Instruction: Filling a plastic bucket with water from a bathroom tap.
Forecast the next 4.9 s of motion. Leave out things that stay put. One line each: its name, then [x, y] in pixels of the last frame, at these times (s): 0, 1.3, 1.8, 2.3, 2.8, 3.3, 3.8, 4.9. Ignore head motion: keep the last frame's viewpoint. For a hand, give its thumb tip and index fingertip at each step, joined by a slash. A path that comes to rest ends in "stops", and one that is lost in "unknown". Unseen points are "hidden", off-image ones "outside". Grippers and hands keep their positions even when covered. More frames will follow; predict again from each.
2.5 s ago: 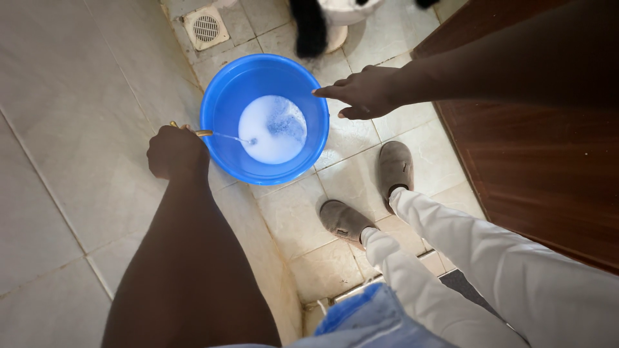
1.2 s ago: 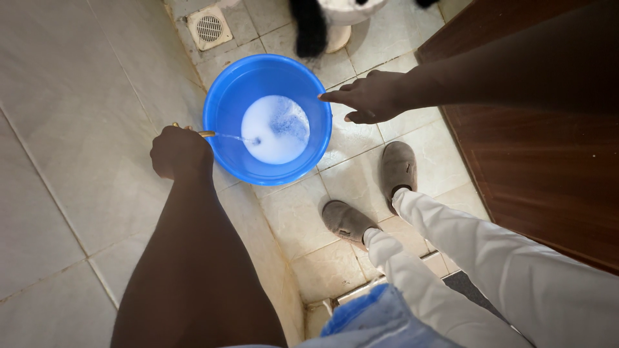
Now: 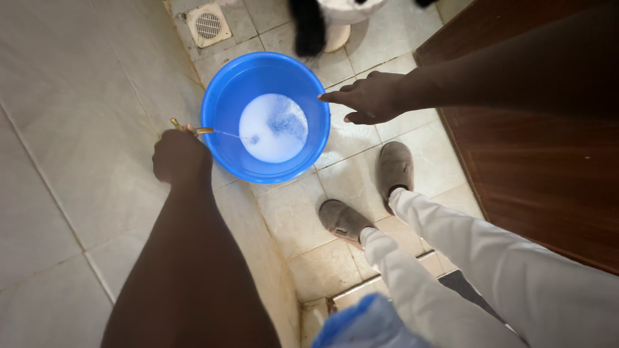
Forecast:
small brass tap handle: [179, 127] [32, 317] stops
left hand: [189, 127]/[189, 145] [309, 199]/[277, 191] [293, 229]/[259, 221] [271, 237]/[233, 220] [257, 246]/[215, 224] [243, 244]/[201, 228] [255, 251]/[205, 223] [285, 216]/[240, 188]
right hand: [348, 122]/[320, 96] [413, 147]/[364, 68] [444, 173]/[382, 92] [443, 128]/[380, 44] [420, 101]/[356, 20] [409, 120]/[352, 39] [454, 116]/[401, 31] [504, 95]/[461, 8]

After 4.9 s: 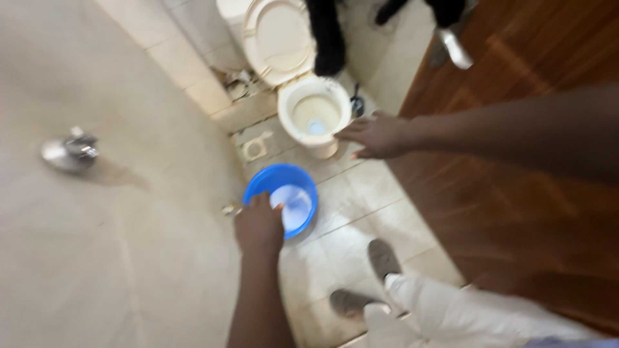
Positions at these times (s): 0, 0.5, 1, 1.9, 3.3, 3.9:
right hand: [352, 161]/[333, 137] [341, 166]/[324, 143] [342, 165]/[326, 143] [340, 162]/[323, 140] [341, 167]/[324, 145] [344, 169]/[329, 148]

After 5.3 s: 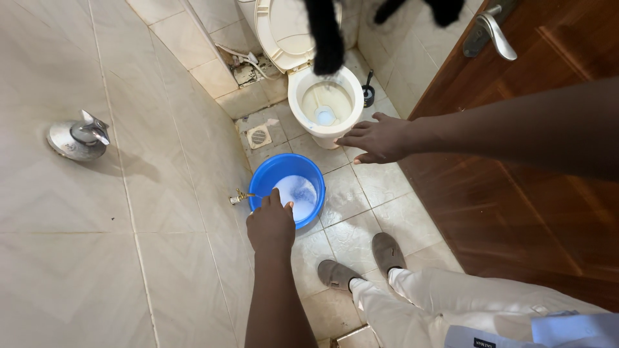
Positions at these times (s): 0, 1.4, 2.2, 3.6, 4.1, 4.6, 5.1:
left hand: [290, 205]/[274, 191] [293, 211]/[277, 199] [295, 211]/[278, 199] [286, 212]/[270, 201] [288, 212]/[272, 200] [287, 215]/[273, 200] [287, 217]/[273, 201]

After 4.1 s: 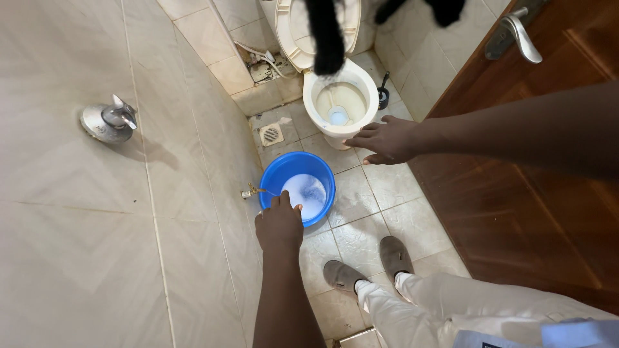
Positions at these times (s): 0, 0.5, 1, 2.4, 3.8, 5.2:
left hand: [299, 208]/[284, 194] [298, 210]/[284, 194] [297, 213]/[284, 196] [294, 220]/[282, 202] [304, 224]/[296, 207] [306, 219]/[297, 203]
right hand: [364, 163]/[347, 142] [366, 164]/[347, 143] [365, 167]/[347, 146] [366, 171]/[346, 153] [373, 177]/[353, 160] [379, 188]/[358, 174]

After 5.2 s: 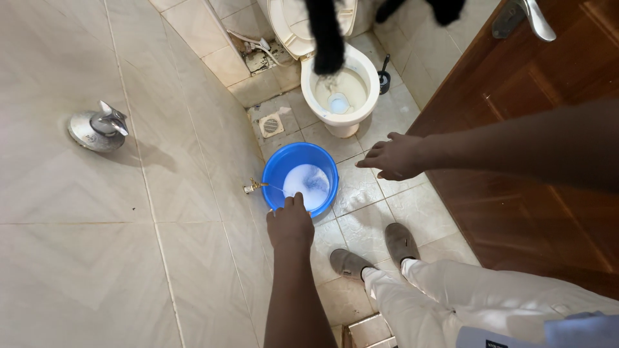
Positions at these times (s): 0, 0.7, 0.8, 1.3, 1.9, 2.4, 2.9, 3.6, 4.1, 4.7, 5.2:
left hand: [306, 213]/[297, 197] [302, 211]/[293, 193] [303, 213]/[294, 195] [307, 207]/[299, 191] [309, 203]/[298, 187] [311, 206]/[299, 189] [313, 205]/[301, 190] [317, 205]/[305, 190] [319, 208]/[309, 198] [323, 212]/[313, 201] [324, 217]/[313, 203]
right hand: [379, 178]/[357, 164] [376, 171]/[350, 155] [376, 171]/[349, 155] [381, 164]/[353, 146] [383, 165]/[356, 147] [384, 163]/[357, 148] [383, 164]/[357, 149] [384, 164]/[361, 150] [388, 164]/[364, 150] [394, 170]/[369, 155] [394, 175]/[369, 160]

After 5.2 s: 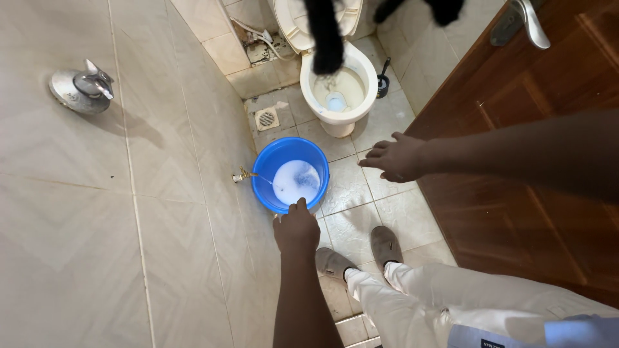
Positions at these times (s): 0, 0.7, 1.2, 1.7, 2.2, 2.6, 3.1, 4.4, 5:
left hand: [311, 215]/[301, 201] [316, 220]/[306, 210] [318, 223]/[308, 216] [318, 223]/[308, 215] [321, 218]/[310, 211] [314, 214]/[304, 202] [292, 201]/[280, 186] [292, 201]/[282, 188] [290, 197]/[285, 186]
right hand: [384, 179]/[361, 162] [384, 180]/[361, 164] [383, 184]/[360, 168] [380, 184]/[359, 170] [360, 186]/[340, 166] [350, 168]/[331, 140] [350, 151]/[335, 122] [346, 153]/[328, 130] [349, 154]/[330, 133]

